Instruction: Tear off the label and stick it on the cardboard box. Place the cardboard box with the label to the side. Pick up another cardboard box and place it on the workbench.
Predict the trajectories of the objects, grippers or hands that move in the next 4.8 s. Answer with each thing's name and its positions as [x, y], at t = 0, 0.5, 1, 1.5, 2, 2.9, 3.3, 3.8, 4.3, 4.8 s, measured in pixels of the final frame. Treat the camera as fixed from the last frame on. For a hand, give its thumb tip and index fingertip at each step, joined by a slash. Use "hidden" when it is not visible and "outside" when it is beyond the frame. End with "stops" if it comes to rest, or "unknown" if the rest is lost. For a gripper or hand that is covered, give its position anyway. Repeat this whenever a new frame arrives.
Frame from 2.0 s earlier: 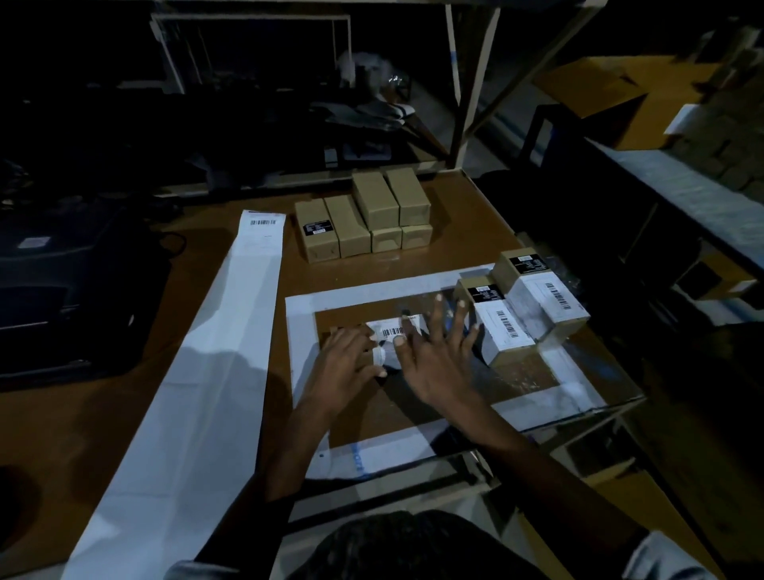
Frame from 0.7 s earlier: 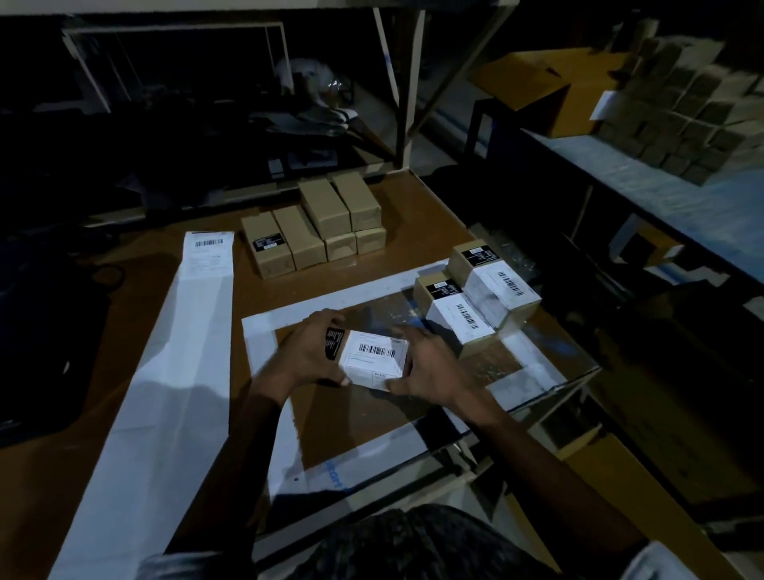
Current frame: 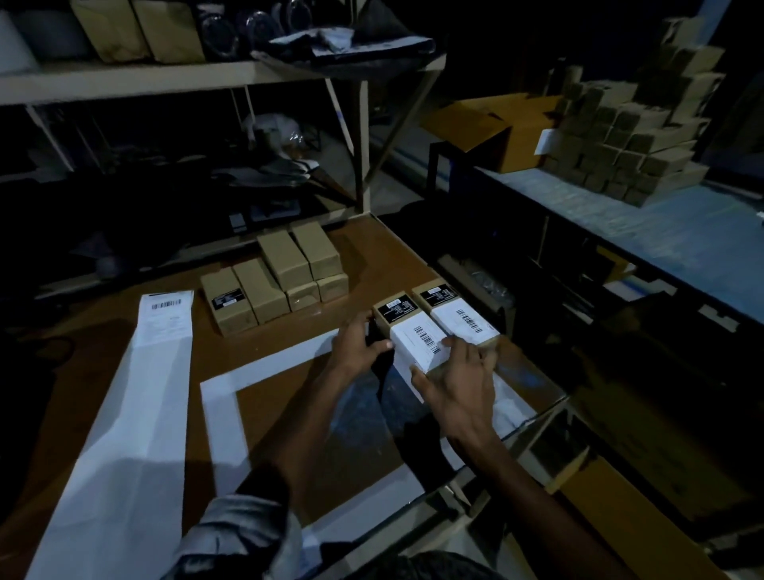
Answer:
small cardboard box: [227, 300] [227, 300] [227, 300] [217, 284] [217, 291] [287, 395] [329, 422] [326, 424] [338, 417] [338, 417]
long white label backing strip: [129, 448] [129, 448] [129, 448] [129, 448] [129, 448] [129, 448] [129, 448] [129, 448] [129, 448] [180, 477]
left hand: [394, 344]/[375, 319] [395, 338]/[382, 312] [302, 322]/[294, 310] [219, 293]/[203, 294] [228, 304]/[210, 311] [255, 402]/[248, 392] [293, 414]/[279, 415] [275, 423]/[252, 415] [174, 406]/[158, 399] [172, 408]/[153, 386]
right hand: [416, 367]/[448, 345] [427, 365]/[453, 344] [313, 319]/[321, 304] [247, 284]/[246, 276] [238, 291]/[245, 291] [320, 372]/[321, 358] [368, 424]/[372, 397] [369, 422]/[378, 416] [218, 372]/[231, 351] [165, 332]/[178, 335]

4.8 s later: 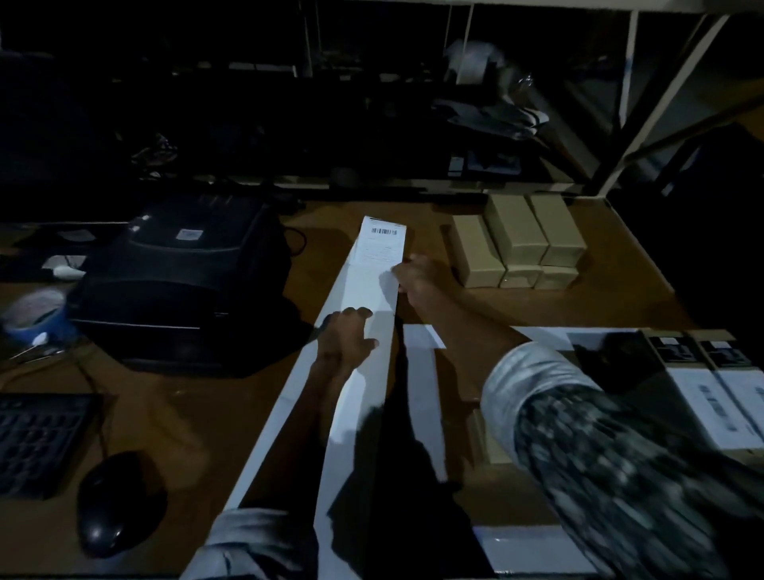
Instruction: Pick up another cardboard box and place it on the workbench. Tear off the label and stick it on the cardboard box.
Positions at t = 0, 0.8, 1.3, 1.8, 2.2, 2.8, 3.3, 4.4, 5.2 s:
long white label backing strip: [358, 395] [361, 394] [372, 431] [361, 439] [354, 440] [346, 421] [344, 410] [466, 487] [466, 487]
white barcode shipping label: [380, 244] [371, 242] [393, 268] [385, 278] [389, 281] [360, 250] [347, 180] [521, 367] [568, 409]
left hand: [379, 338]/[365, 309] [394, 266]/[385, 244] [410, 316]/[396, 300] [392, 318]/[387, 317] [376, 304]/[368, 308] [327, 210]/[320, 216] [316, 167]/[311, 181] [578, 328]/[566, 320] [610, 380]/[602, 375]
right hand: [389, 264]/[396, 270] [385, 289]/[388, 278] [404, 320]/[408, 301] [388, 336]/[393, 320] [391, 349]/[397, 328] [400, 359]/[398, 347] [401, 340]/[413, 330] [565, 406]/[551, 383] [616, 467]/[596, 463]

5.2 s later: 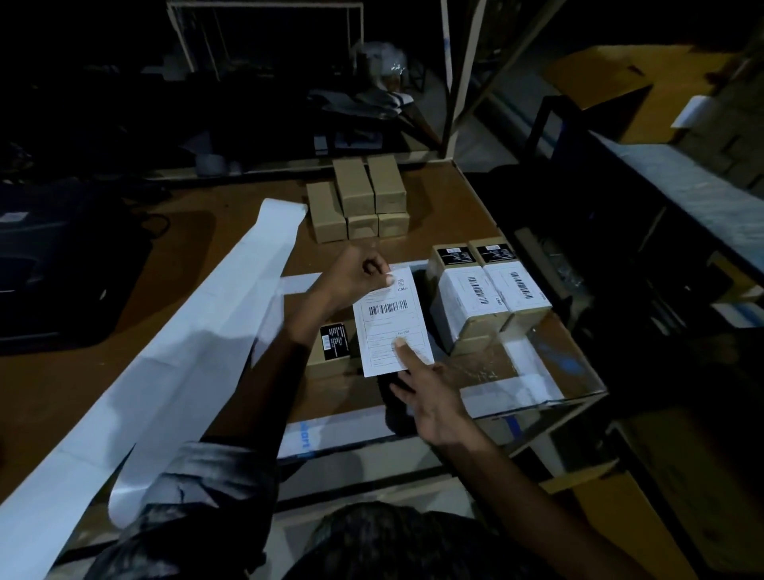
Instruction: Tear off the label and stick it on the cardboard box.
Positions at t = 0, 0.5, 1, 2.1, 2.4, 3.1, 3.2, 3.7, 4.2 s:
white barcode shipping label: [392, 322] [374, 334] [372, 336] [380, 335] [378, 338] stops
left hand: [391, 281]/[386, 279] [370, 295]/[366, 282] [373, 294]/[371, 296] [378, 299]/[369, 302] [376, 304]/[367, 307] [372, 304]/[363, 305] [373, 305]/[364, 305] stops
right hand: [393, 344]/[392, 350] [373, 355]/[377, 359] [369, 357]/[375, 362] [380, 356]/[384, 363] [379, 358]/[383, 364] stops

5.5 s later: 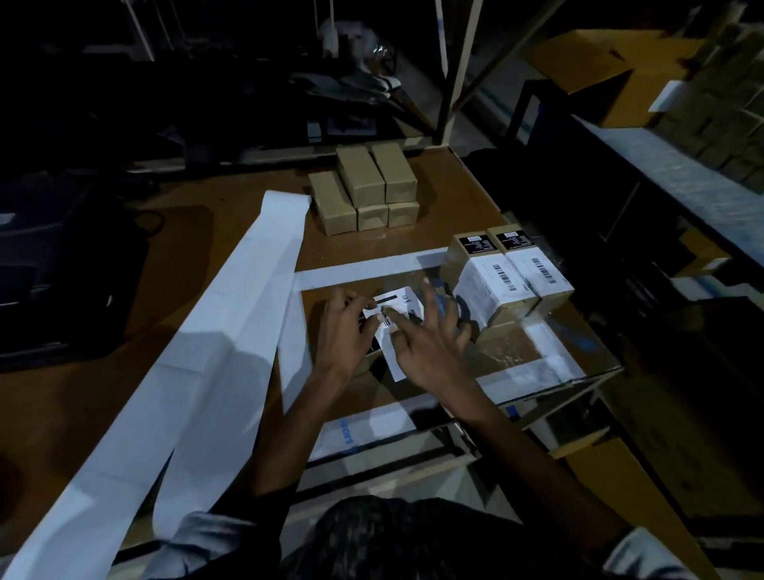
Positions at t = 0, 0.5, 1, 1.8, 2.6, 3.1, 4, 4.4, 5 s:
small cardboard box: [377, 334] [378, 332] [385, 335] [389, 333] [387, 335] [393, 336] [399, 328] [395, 301] [383, 289]
white barcode shipping label: [399, 325] [398, 329] [402, 341] [404, 346] [403, 348] [403, 348] [401, 331] [398, 299] [392, 285]
left hand: [374, 318]/[373, 304] [369, 316]/[368, 301] [374, 318]/[375, 311] [387, 313]/[377, 315] [386, 315]/[386, 312] [389, 330]/[381, 311] [395, 344]/[380, 305] [386, 287]/[374, 283] [371, 319]/[371, 272]
right hand: [396, 329]/[387, 302] [404, 322]/[398, 296] [407, 305]/[407, 308] [415, 303]/[436, 327] [402, 309]/[407, 326] [416, 332]/[419, 306] [420, 346]/[417, 304] [417, 294]/[415, 276] [388, 301]/[402, 271]

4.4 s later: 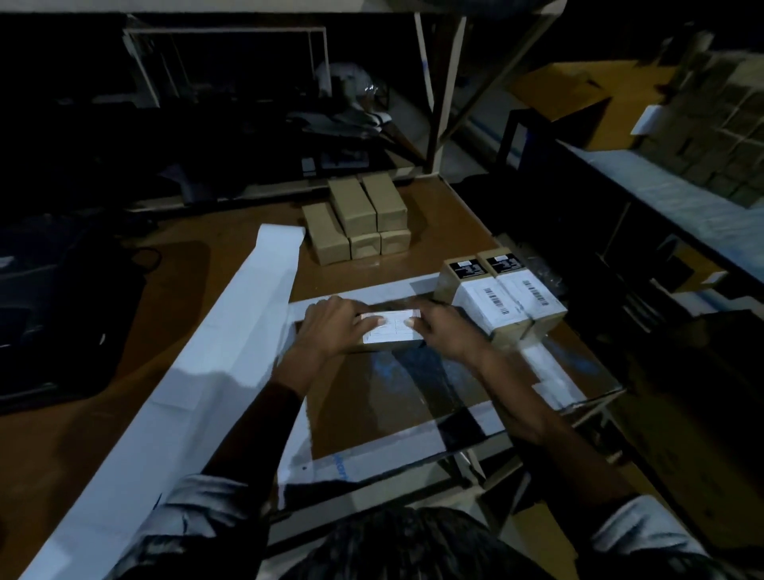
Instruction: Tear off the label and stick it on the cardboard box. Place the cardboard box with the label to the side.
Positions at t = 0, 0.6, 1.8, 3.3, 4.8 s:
small cardboard box: [387, 329] [376, 319] [383, 339] [434, 325] [435, 331]
small cardboard box: [352, 206] [352, 206] [352, 206] [352, 206] [341, 228]
white barcode shipping label: [392, 326] [383, 313] [392, 337] [437, 331] [442, 340]
left hand: [378, 316]/[367, 312] [365, 347]/[364, 300] [372, 361]/[369, 322] [409, 336]/[413, 327] [323, 228]/[330, 234]
right hand: [409, 321]/[407, 303] [380, 329]/[394, 298] [397, 333]/[404, 315] [425, 351]/[448, 344] [366, 231]/[362, 217]

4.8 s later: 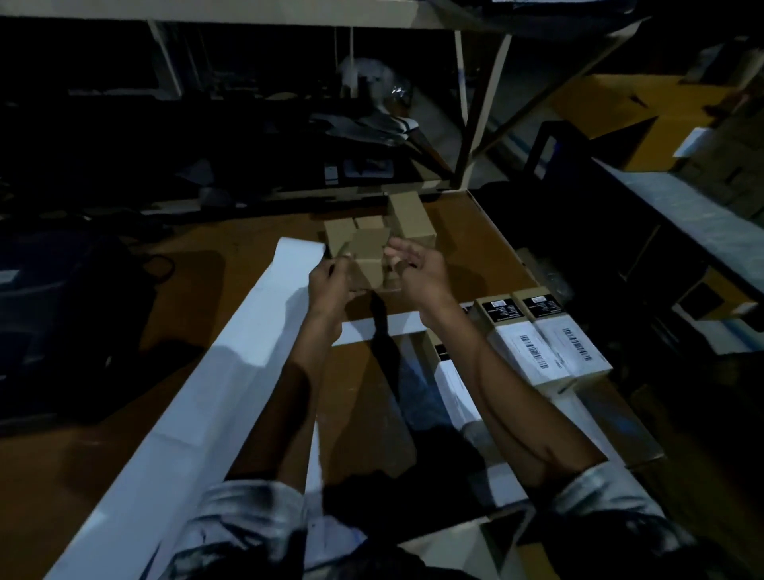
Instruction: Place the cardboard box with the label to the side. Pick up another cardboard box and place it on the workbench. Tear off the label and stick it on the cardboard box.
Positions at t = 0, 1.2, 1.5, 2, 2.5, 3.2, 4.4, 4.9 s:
small cardboard box: [368, 257] [362, 449] [353, 440] [351, 428] [367, 410] [365, 421] [359, 408] [359, 408]
long white label backing strip: [215, 395] [215, 395] [215, 395] [215, 395] [215, 395] [215, 395] [281, 385] [251, 403]
left hand: [348, 257]/[355, 262] [360, 494]/[324, 429] [311, 443]/[301, 426] [295, 372]/[291, 410] [325, 377]/[299, 400] [369, 386]/[374, 372] [268, 284]/[262, 289] [239, 219]/[243, 242]
right hand: [394, 262]/[391, 246] [400, 457]/[384, 399] [385, 429]/[389, 414] [380, 408]/[404, 370] [389, 392]/[414, 408] [393, 433]/[392, 380] [290, 250]/[300, 255] [262, 289]/[265, 277]

